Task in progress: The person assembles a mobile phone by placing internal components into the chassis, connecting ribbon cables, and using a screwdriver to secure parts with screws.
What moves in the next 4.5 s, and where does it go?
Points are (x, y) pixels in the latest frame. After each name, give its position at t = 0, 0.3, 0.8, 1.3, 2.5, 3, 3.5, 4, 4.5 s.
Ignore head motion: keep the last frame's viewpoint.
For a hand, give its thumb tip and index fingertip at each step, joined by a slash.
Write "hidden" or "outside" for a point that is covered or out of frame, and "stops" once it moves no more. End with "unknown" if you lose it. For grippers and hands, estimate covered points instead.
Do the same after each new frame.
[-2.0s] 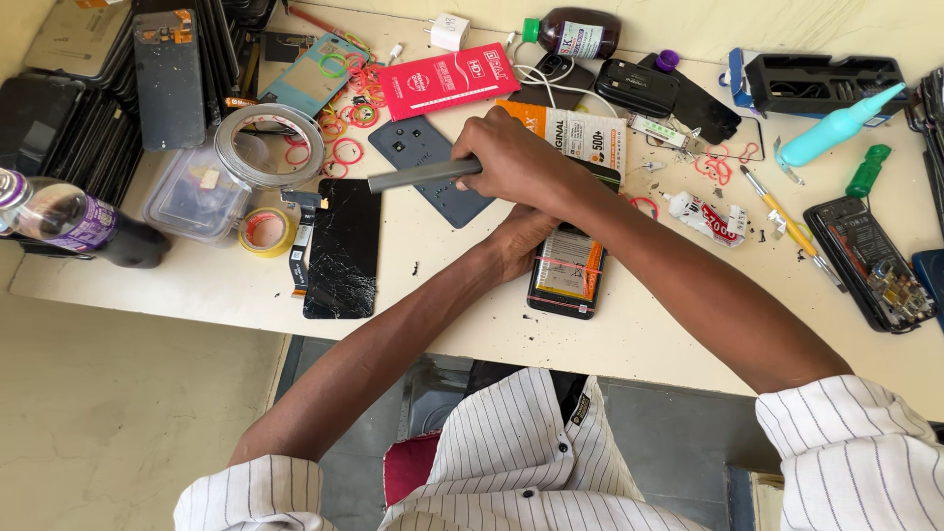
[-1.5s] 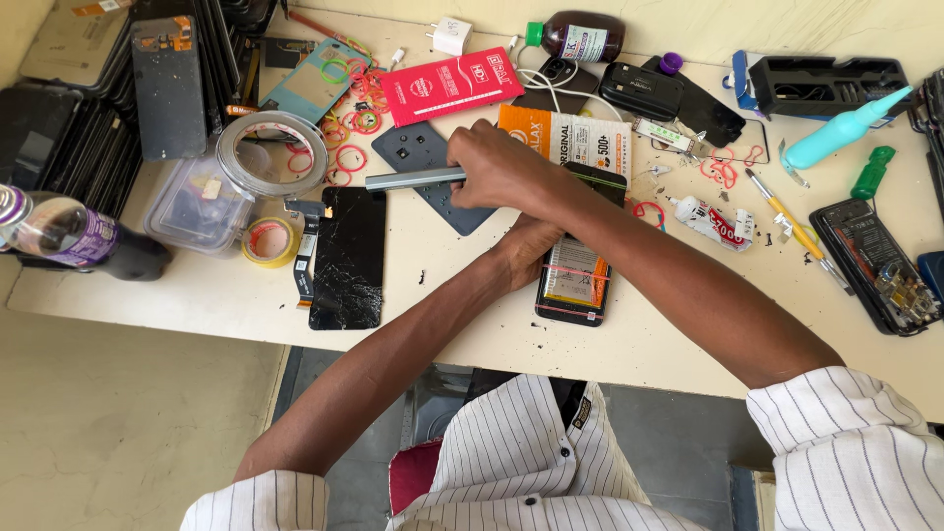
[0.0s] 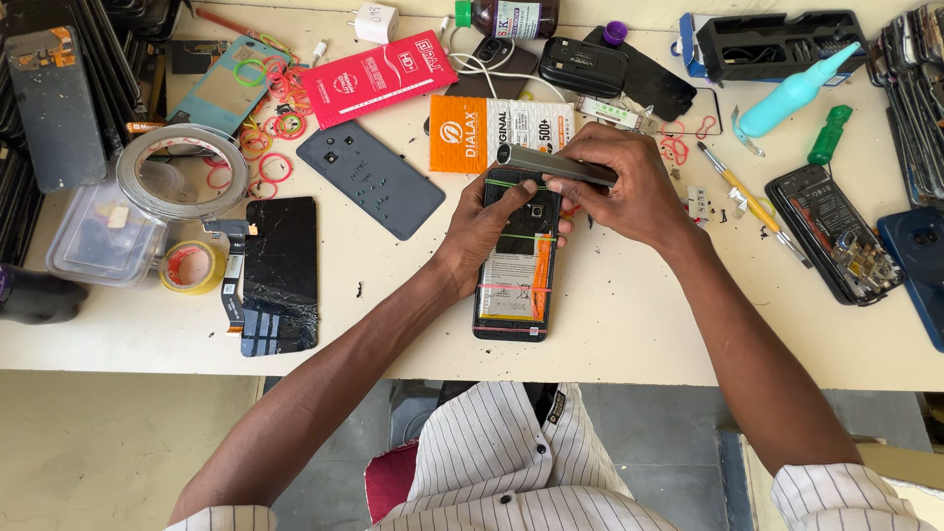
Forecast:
grey electric screwdriver: (563, 167) (564, 171) (556, 181) (561, 156) (662, 100) (658, 108) (656, 111) (627, 133) (623, 130)
right hand: (552, 187)/(555, 173) (553, 191)/(552, 170) (559, 199)/(558, 179) (554, 192)/(552, 180) (613, 136)/(644, 74) (598, 143)/(636, 85) (589, 149)/(631, 94) (566, 168)/(592, 125) (568, 166)/(591, 120)

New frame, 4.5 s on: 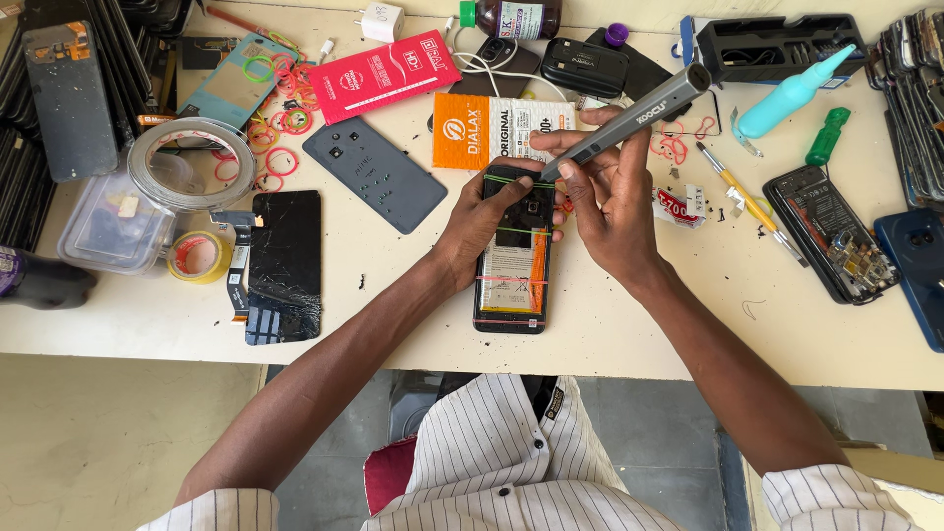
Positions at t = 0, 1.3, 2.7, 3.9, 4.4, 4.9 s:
grey electric screwdriver: (622, 125) (594, 79) (394, 124) (517, 184) (512, 142) (618, 99)
left hand: (528, 181)/(543, 171) (530, 230)/(540, 166) (533, 233)/(539, 184) (536, 241)/(536, 177) (536, 242)/(537, 164) (543, 227)/(543, 175)
right hand: (568, 160)/(591, 116) (555, 141)/(566, 101) (423, 145)/(426, 131) (524, 197)/(506, 170) (516, 195)/(523, 181) (585, 127)/(592, 108)

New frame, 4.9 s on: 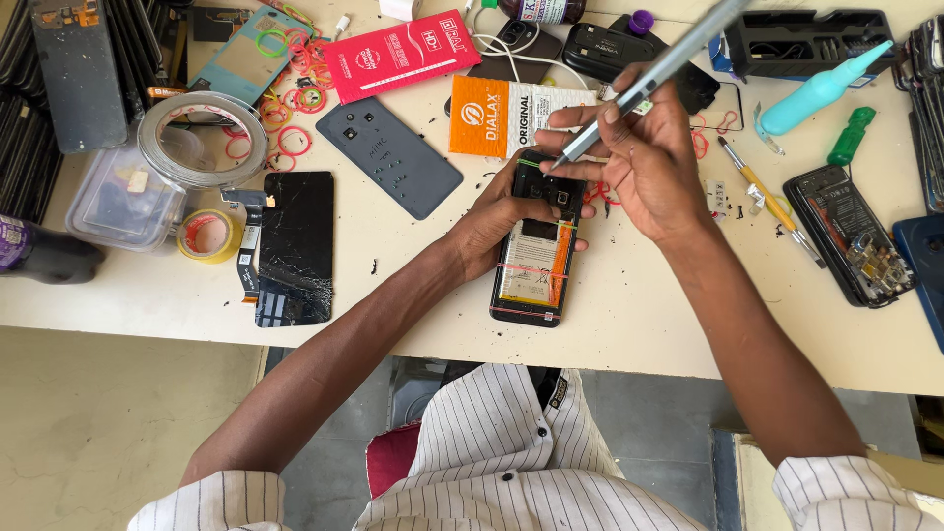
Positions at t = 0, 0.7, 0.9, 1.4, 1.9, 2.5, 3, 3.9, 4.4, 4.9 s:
grey electric screwdriver: (646, 83) (648, 112) (647, 115) (627, 129) (627, 130) (629, 130) (625, 128) (374, 131) (374, 130) (454, 46)
left hand: (561, 214)/(561, 161) (559, 215)/(554, 158) (555, 216)/(548, 156) (555, 215)/(551, 163) (552, 216)/(547, 163) (553, 216)/(547, 167) (553, 216)/(549, 165) (559, 197)/(556, 181) (555, 223)/(563, 153) (558, 237)/(576, 177)
right hand: (611, 111)/(618, 92) (581, 137)/(601, 116) (574, 142)/(599, 119) (550, 163)/(578, 138) (549, 164)/(573, 141) (550, 165)/(575, 142) (547, 164)/(572, 139) (388, 158)/(404, 125) (402, 162)/(413, 139) (466, 99)/(494, 108)

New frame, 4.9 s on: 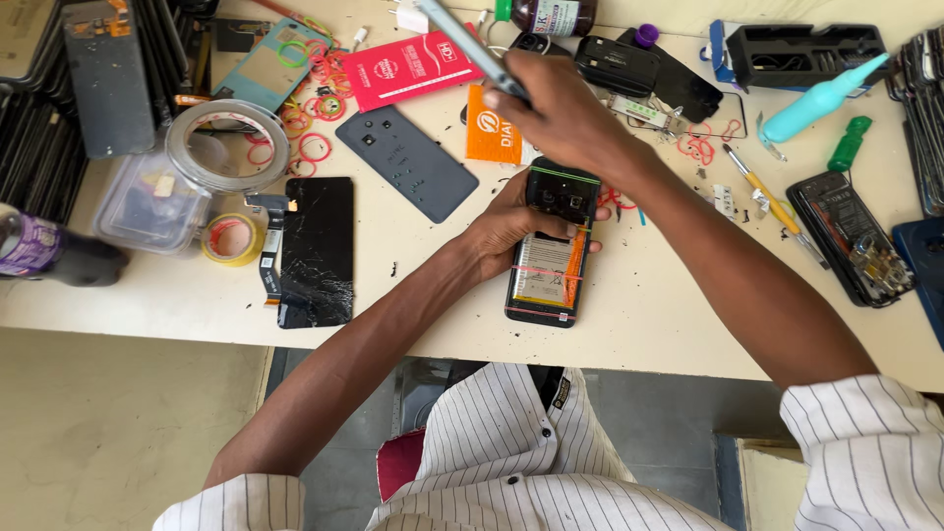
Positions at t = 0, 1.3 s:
grey electric screwdriver: (475, 52) (600, 142)
left hand: (576, 236)/(592, 178) (584, 226)/(586, 155)
right hand: (486, 102)/(512, 111) (584, 172)/(585, 163)

